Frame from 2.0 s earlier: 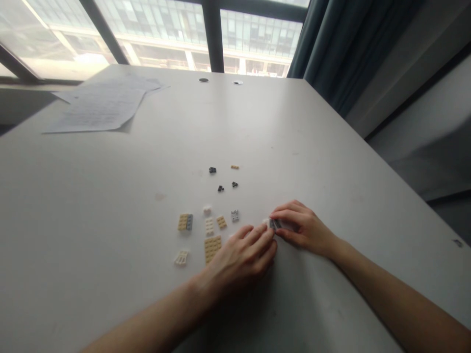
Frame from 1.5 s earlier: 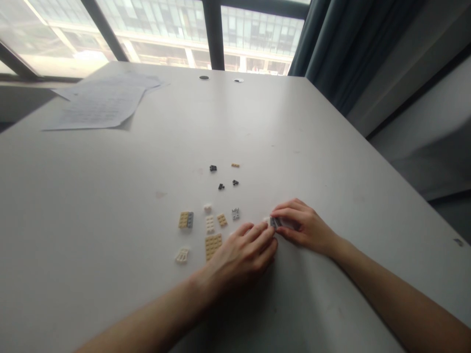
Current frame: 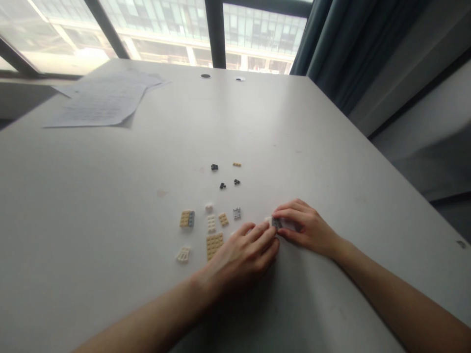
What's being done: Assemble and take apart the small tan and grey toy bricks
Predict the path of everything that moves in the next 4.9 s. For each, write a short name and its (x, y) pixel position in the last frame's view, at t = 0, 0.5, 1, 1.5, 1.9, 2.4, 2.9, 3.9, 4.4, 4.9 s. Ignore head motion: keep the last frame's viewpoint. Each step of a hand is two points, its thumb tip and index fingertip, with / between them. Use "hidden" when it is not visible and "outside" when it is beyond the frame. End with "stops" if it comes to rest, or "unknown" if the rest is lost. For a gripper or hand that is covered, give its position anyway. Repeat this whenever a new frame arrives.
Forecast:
left hand: (271, 252)/(278, 244) (271, 252)/(277, 243) (272, 252)/(278, 244) (272, 252)/(277, 243) (272, 252)/(277, 244) (272, 253)/(276, 245) (271, 252)/(276, 243) (221, 186)/(221, 184) (219, 191)/(222, 194) (215, 195)/(220, 198)
right hand: (279, 230)/(273, 218) (279, 230)/(272, 221) (279, 230)/(272, 222) (279, 231)/(273, 222) (280, 230)/(272, 221) (279, 229)/(273, 220) (279, 230)/(273, 220) (278, 230)/(272, 219) (279, 217)/(274, 209) (233, 187)/(228, 183)

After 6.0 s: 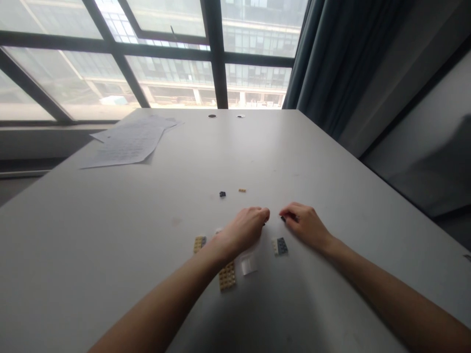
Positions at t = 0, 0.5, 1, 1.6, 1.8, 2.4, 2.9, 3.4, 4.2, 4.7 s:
small black clip piece: (283, 218) (282, 219) (276, 224) stops
left hand: (256, 222)/(265, 225) (262, 216)/(274, 217) (264, 222)/(264, 224) (265, 220)/(270, 219) (270, 224)/(267, 222) (264, 221)/(267, 221) (268, 224)/(265, 221) stops
right hand: (288, 216)/(280, 218) (292, 217)/(281, 215) (281, 225)/(276, 224) stops

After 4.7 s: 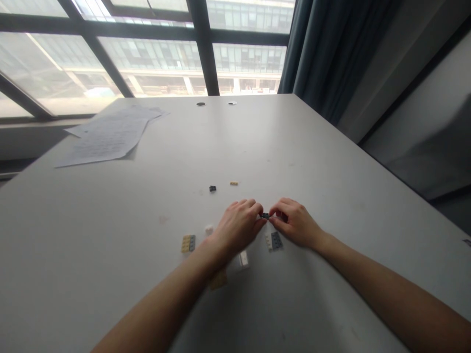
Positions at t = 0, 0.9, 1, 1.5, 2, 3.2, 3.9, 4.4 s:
chunky black brick: (213, 188) (213, 188) (213, 188) (212, 190) (251, 222) stops
thin tan plate: (234, 183) (234, 183) (234, 183) (234, 183) (234, 183) (231, 184) (220, 264) (210, 271)
left hand: (264, 219)/(261, 217) (261, 219)/(262, 216) (258, 216)/(258, 211) (212, 191)/(214, 188) (248, 223)/(253, 220) (230, 184)/(232, 187) (219, 256)/(229, 252) (221, 277)/(216, 274)
right hand: (273, 218)/(272, 219) (273, 218)/(271, 218) (273, 218)/(270, 218) (272, 218)/(269, 217) (272, 217)/(270, 216) (275, 212)/(273, 212) (233, 266)/(234, 261) (221, 265)/(221, 259)

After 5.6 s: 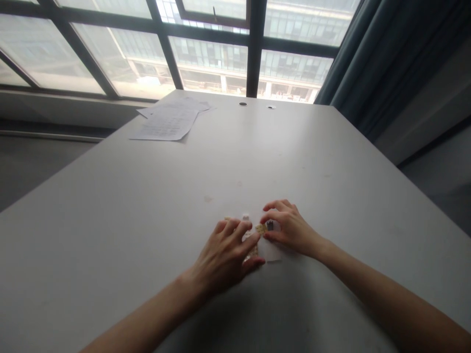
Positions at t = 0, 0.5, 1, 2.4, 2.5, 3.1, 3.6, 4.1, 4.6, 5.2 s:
small black clip piece: (295, 217) (295, 217) (295, 217) (295, 217) (295, 217) (295, 217) (295, 217) (295, 215) (322, 201) (320, 199)
small black clip piece: (299, 218) (299, 218) (299, 218) (299, 218) (299, 218) (299, 218) (299, 218) (299, 215) (325, 201) (323, 198)
tan and grey brick block: (229, 224) (229, 224) (229, 224) (229, 224) (229, 224) (229, 224) (230, 224) (244, 201) (303, 194) (306, 191)
left hand: (260, 259)/(261, 236) (252, 239)/(251, 225) (249, 237)/(249, 229) (237, 229)/(238, 217) (226, 221)/(227, 212) (222, 216)/(220, 204) (234, 231)/(236, 218) (249, 209)/(247, 200) (308, 198)/(304, 193) (309, 197)/(303, 182)
right hand: (266, 233)/(262, 226) (261, 235)/(258, 226) (254, 238)/(252, 229) (284, 223)/(282, 216) (298, 220)/(295, 215) (316, 234)/(311, 225) (305, 221)/(300, 212) (299, 219)/(294, 216) (326, 203)/(321, 201) (325, 200)/(321, 195)

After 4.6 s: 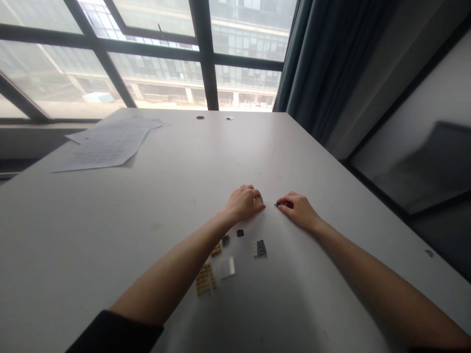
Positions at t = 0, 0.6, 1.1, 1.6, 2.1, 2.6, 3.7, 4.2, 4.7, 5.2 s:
white and grey brick cluster: (259, 249) (259, 249) (259, 249) (259, 249) (260, 249) (261, 248) (284, 219) (282, 218) stops
left hand: (263, 205)/(261, 200) (263, 203)/(258, 190) (189, 246)/(193, 232) (203, 235)/(204, 234) (211, 226)/(210, 226) (237, 218)/(237, 218) (283, 245)/(285, 229) (286, 247)/(284, 231) (285, 246)/(284, 230) (285, 241)/(283, 226)
right hand: (280, 206)/(277, 204) (279, 204)/(276, 199) (267, 256)/(258, 235) (258, 256)/(253, 244) (259, 261)/(253, 237) (258, 256)/(254, 243) (290, 225)/(284, 217) (293, 217)/(294, 219) (290, 219)/(285, 214) (287, 218)/(284, 213)

